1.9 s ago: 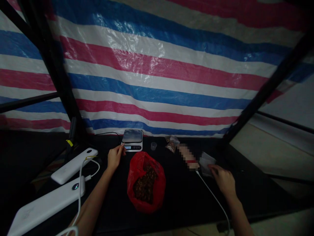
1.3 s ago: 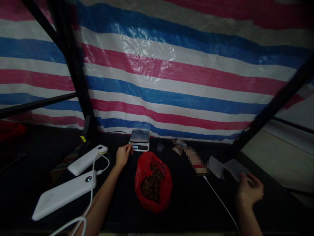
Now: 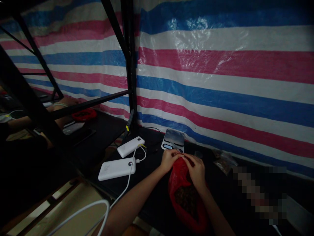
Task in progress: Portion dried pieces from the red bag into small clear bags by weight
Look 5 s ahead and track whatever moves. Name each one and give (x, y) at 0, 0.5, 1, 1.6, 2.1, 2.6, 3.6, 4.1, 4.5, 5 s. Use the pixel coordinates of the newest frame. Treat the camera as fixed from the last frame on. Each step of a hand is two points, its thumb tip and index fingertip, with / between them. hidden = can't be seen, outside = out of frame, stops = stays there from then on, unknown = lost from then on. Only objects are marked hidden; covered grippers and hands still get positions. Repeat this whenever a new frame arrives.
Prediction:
small clear zip bag: (179, 147) (181, 150) (181, 150) (180, 151) (178, 149) (181, 151) (186, 160) (185, 158) (182, 155) (179, 136)
left hand: (183, 154)/(182, 156) (183, 155)/(184, 156) (182, 157)/(185, 157) (182, 156)/(185, 158) (183, 161)/(183, 162) (182, 157)/(183, 155) (187, 164)/(189, 150) (188, 166)/(188, 154) (187, 162)/(186, 151) (183, 141)/(179, 133)
right hand: (184, 158)/(182, 155) (185, 158)/(183, 155) (186, 158)/(183, 155) (185, 158)/(183, 156) (186, 159)/(184, 158) (184, 158)/(184, 157) (188, 158)/(186, 155) (189, 157)/(187, 154) (202, 157)/(204, 151) (200, 155)/(208, 148)

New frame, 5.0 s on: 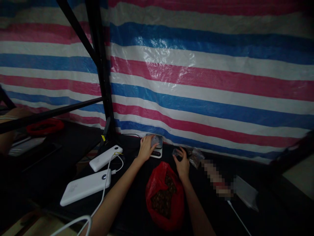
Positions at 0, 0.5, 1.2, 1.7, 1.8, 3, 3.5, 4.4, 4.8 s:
red plastic bag of dried pieces: (164, 197) (164, 197) (165, 195) (163, 193) (162, 193) (163, 189) stops
small clear zip bag: (155, 140) (154, 142) (154, 142) (154, 142) (154, 142) (157, 141) (165, 147) (155, 139) (153, 142)
small clear plastic cup: (177, 153) (179, 152) (172, 186) (161, 191) (160, 189) (175, 169) (175, 147) (174, 165) (182, 164)
left hand: (158, 145)/(155, 137) (166, 169)/(166, 155) (158, 193)/(152, 174) (147, 176)/(149, 172) (147, 172)/(149, 169) (161, 147)/(161, 138) (169, 153)/(170, 145) (160, 142)/(159, 136) (146, 151)/(149, 148)
right hand: (175, 155)/(180, 148) (177, 154)/(183, 147) (176, 191)/(168, 181) (166, 193)/(158, 183) (164, 193)/(158, 182) (175, 174)/(174, 164) (175, 149)/(174, 141) (175, 168)/(174, 160) (182, 168)/(183, 160)

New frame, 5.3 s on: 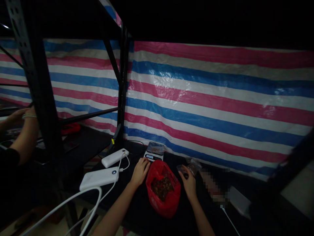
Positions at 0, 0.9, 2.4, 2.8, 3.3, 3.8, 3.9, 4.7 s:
red plastic bag of dried pieces: (163, 188) (163, 188) (161, 187) (162, 191) (165, 175) (165, 181) (165, 181) (162, 180)
small clear plastic cup: (181, 169) (177, 173) (164, 184) (164, 187) (165, 174) (167, 178) (166, 178) (164, 180)
left hand: (150, 163)/(152, 164) (156, 177)/(160, 173) (152, 175)/(148, 175) (158, 194)/(153, 197) (158, 167)/(161, 167) (161, 171)/(162, 172) (162, 172)/(163, 173) (154, 164)/(156, 164)
right hand: (181, 171)/(183, 164) (180, 177)/(176, 168) (168, 187)/(161, 179) (168, 186)/(163, 185) (170, 177)/(165, 170) (166, 182)/(165, 173) (166, 183)/(165, 174) (167, 185)/(166, 176)

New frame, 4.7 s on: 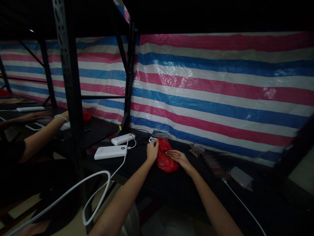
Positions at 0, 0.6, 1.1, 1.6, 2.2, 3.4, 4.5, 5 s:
red plastic bag of dried pieces: (166, 157) (166, 156) (172, 159) (170, 159) hidden (176, 147) stops
small clear zip bag: (160, 134) (160, 134) (160, 134) (160, 134) (160, 134) (163, 134) (165, 129) (162, 131)
small clear plastic cup: (168, 154) (171, 153) (177, 150) (182, 150) (180, 151) (173, 127) (173, 122) (176, 141)
left hand: (158, 141)/(160, 143) (158, 145)/(155, 146) (164, 149)/(164, 151) (157, 149)/(157, 143) unknown
right hand: (171, 158)/(169, 152) (173, 154)/(172, 148) (178, 150)/(177, 145) (184, 151)/(183, 146) (184, 154)/(181, 147) (175, 127)/(173, 125) (175, 124)/(171, 119) (179, 141)/(173, 138)

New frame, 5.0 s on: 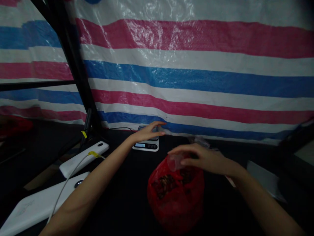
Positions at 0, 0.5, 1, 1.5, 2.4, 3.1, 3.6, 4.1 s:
red plastic bag of dried pieces: (176, 193) (173, 193) (175, 180) (179, 155) stops
small clear plastic cup: (175, 161) (188, 183) (185, 160) (184, 142) (179, 150) (182, 148) (184, 145) (189, 134)
left hand: (164, 136)/(167, 125) (164, 175)/(164, 166) (168, 160)/(166, 150) (171, 137)/(172, 134) (167, 143)/(167, 137) (166, 140)/(166, 135) (158, 137)/(161, 125) unknown
right hand: (180, 161)/(169, 152) (189, 182)/(179, 178) (187, 160)/(180, 152) (187, 145)/(182, 137) (184, 153)/(179, 146) (182, 154)/(181, 146) (186, 148)/(184, 140) (188, 137)/(187, 129)

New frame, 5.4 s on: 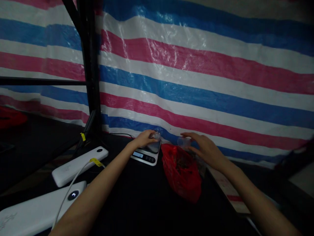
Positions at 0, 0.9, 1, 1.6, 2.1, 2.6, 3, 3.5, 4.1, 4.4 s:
red plastic bag of dried pieces: (182, 172) (182, 177) (180, 177) (183, 177) (181, 176) (183, 175) (182, 169) (197, 181) (185, 184) (179, 174)
small clear plastic cup: (184, 142) (184, 165) (187, 166) (195, 166) (193, 171) (198, 164) (200, 164) (195, 169) (201, 179) (191, 168)
left hand: (158, 142)/(158, 136) (181, 157)/(184, 152) (179, 161)/(181, 156) (188, 177)/(187, 172) (180, 169)/(179, 167) (191, 182)/(180, 175) (214, 220)/(215, 211) (198, 153)/(198, 154) (183, 161)/(185, 165) (176, 152)/(178, 155)
right hand: (187, 146)/(181, 136) (190, 169)/(182, 159) (192, 171)/(184, 161) (197, 171)/(193, 161) (194, 176)/(191, 165) (200, 168)/(197, 159) (202, 168)/(198, 159) (198, 174)/(194, 165) (200, 184)/(196, 173) (194, 170)/(187, 164)

